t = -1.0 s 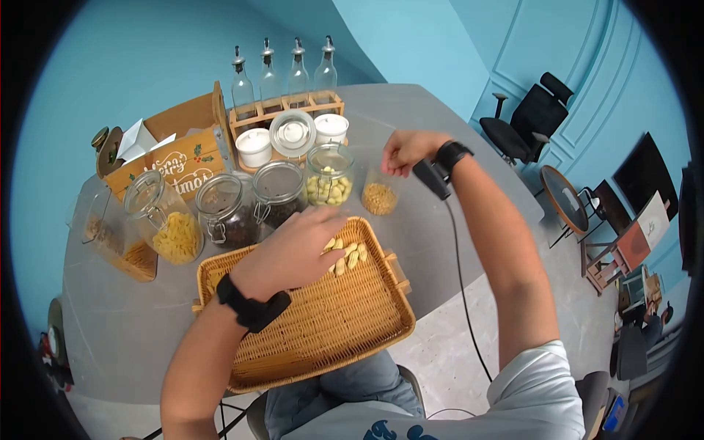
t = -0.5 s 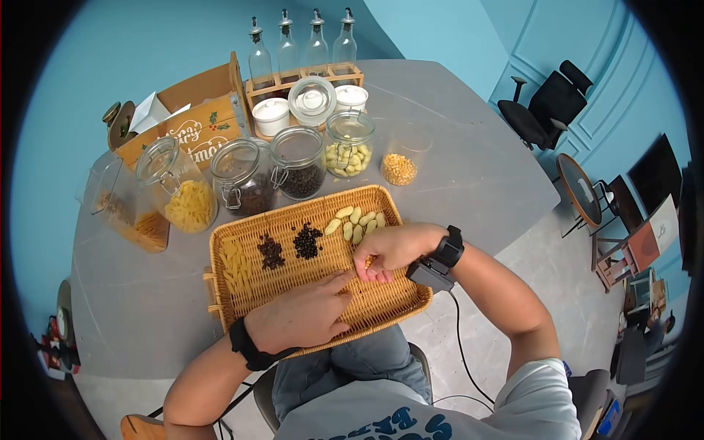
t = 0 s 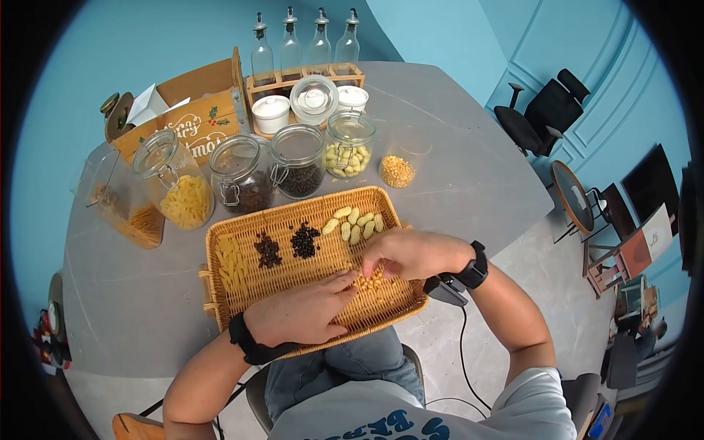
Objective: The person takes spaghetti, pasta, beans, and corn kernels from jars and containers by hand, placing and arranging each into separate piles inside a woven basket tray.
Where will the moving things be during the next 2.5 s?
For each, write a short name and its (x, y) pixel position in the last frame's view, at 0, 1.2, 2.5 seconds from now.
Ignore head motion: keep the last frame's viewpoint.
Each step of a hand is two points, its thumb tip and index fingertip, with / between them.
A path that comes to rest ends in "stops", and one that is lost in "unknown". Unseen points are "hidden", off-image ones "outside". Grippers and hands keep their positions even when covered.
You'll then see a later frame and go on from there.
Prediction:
clear cup of corn kernels: (400, 163) (394, 164) (386, 163)
right hand: (386, 278)/(369, 274) (397, 165)/(396, 163) (375, 279)/(367, 274)

